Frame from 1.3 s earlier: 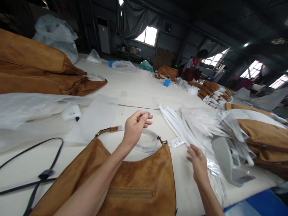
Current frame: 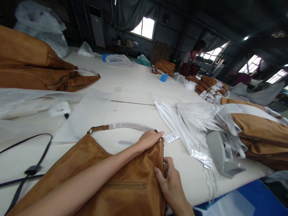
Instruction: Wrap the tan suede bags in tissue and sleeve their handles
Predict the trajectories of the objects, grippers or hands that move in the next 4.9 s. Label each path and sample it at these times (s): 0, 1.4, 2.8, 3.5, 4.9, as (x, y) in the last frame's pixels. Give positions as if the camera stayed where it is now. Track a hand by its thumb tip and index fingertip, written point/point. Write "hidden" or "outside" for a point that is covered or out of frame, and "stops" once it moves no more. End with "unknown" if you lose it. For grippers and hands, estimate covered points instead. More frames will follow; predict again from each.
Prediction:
tan suede shoulder bag: (110, 180) (151, 159) (147, 165) (143, 172) (74, 198)
white foam wrapping sheet: hidden hidden (210, 132) (210, 133) (161, 139)
left hand: (163, 132)/(157, 143) (157, 135)/(154, 143) (159, 134)/(156, 141) (157, 134)/(154, 138) (152, 137)/(155, 131)
right hand: (157, 169)/(159, 165) (214, 135)/(210, 133) (224, 141)/(220, 142) (216, 132)/(215, 132) (158, 138)/(157, 139)

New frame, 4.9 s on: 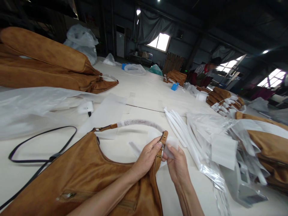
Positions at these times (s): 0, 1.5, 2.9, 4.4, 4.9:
tan suede shoulder bag: (97, 183) (113, 171) (105, 173) (100, 175) (101, 171)
white foam wrapping sheet: (171, 146) (164, 140) (154, 138) (154, 140) (152, 137)
left hand: (163, 142)/(165, 137) (162, 134)/(161, 135) (156, 134)/(160, 138) (150, 137)/(158, 135) (157, 139)/(157, 135)
right hand: (169, 144)/(167, 146) (179, 137)/(168, 136) (158, 134)/(156, 144) (159, 138)/(159, 148) (163, 138)/(159, 144)

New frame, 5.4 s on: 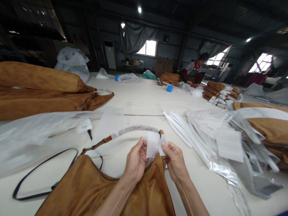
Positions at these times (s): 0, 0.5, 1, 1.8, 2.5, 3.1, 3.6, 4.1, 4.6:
tan suede shoulder bag: (108, 193) (105, 196) (104, 201) (108, 198) (166, 188) (168, 196) (167, 203) (108, 203) (107, 201)
white foam wrapping sheet: (156, 145) (158, 146) (155, 148) (163, 153) (174, 153) (175, 153) (176, 154) (173, 158) (175, 159)
piece of clear tape: hidden hidden hidden hidden hidden hidden (287, 203) (232, 183) (180, 164)
left hand: (147, 139)/(153, 143) (155, 145)/(160, 145) (157, 145)/(157, 153) (163, 149)/(167, 152) (180, 153)/(175, 156) (181, 154)/(176, 154) (183, 156)/(176, 156) (177, 157)/(176, 162) (177, 157)/(177, 166)
right hand: (163, 144)/(161, 149) (158, 145)/(158, 150) (157, 150)/(156, 157) (164, 142)/(161, 148) (226, 161)/(221, 161) (262, 163)/(266, 169) outside unknown

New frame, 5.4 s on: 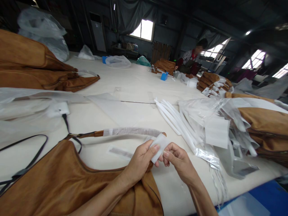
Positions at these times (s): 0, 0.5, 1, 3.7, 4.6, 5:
tan suede shoulder bag: (79, 189) (61, 189) (65, 187) (129, 179) (117, 194) outside
white foam wrapping sheet: (159, 148) (161, 150) (162, 149) (164, 138) stops
white foam wrapping sheet: (216, 132) (216, 132) (216, 132) (209, 134) (215, 135) (158, 139)
left hand: (161, 144)/(161, 155) (157, 143)/(162, 151) (157, 143)/(161, 144) (135, 143)/(132, 142) (122, 144)/(127, 140) (114, 142)/(117, 140)
right hand: (164, 151)/(166, 157) (160, 151)/(159, 153) (156, 147)/(158, 150) (203, 135)/(211, 134) (219, 134)/(221, 137) (164, 146)/(169, 141)

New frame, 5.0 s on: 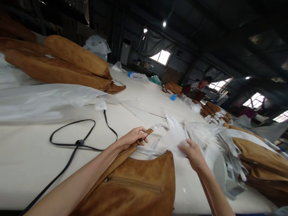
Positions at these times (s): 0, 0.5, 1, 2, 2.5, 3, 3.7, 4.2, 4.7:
tan suede shoulder bag: (130, 183) (132, 179) (131, 183) (128, 181) (127, 182) (130, 180) (131, 174) (134, 169) (135, 168)
white foam wrapping sheet: (176, 140) (151, 140) (145, 140) (141, 141) (138, 137) (140, 138) (138, 135) (139, 135) (142, 139)
left hand: (149, 135)/(146, 135) (149, 137)/(148, 134) (147, 136)/(141, 130) (139, 127)/(141, 135) (136, 130)/(136, 133) (140, 137)/(141, 135) (142, 137)/(144, 138) (144, 141)/(144, 142) (144, 143)/(143, 141)
right hand: (179, 146)/(182, 145) (151, 137)/(149, 135) (148, 141)/(145, 136) (142, 136)/(141, 135) (141, 136)/(139, 136) (150, 140)/(148, 134) (142, 137)/(143, 137) (143, 137)/(144, 130) (147, 140)/(146, 139)

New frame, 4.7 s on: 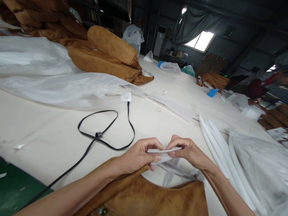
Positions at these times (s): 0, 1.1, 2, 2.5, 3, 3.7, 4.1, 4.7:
tan suede shoulder bag: (146, 199) (164, 198) (168, 200) (171, 201) (163, 200) (151, 208) stops
white foam wrapping sheet: (162, 155) (163, 151) (165, 148) (165, 146) (165, 146) (167, 153) stops
piece of clear tape: hidden hidden hidden outside outside (170, 155) (168, 155) (168, 156)
left hand: (164, 160)/(164, 155) (166, 151)/(159, 154) unknown
right hand: (169, 155)/(168, 152) (190, 161)/(179, 153) outside outside outside (171, 154)/(172, 163) (169, 152)/(168, 161) (168, 153)/(168, 159)

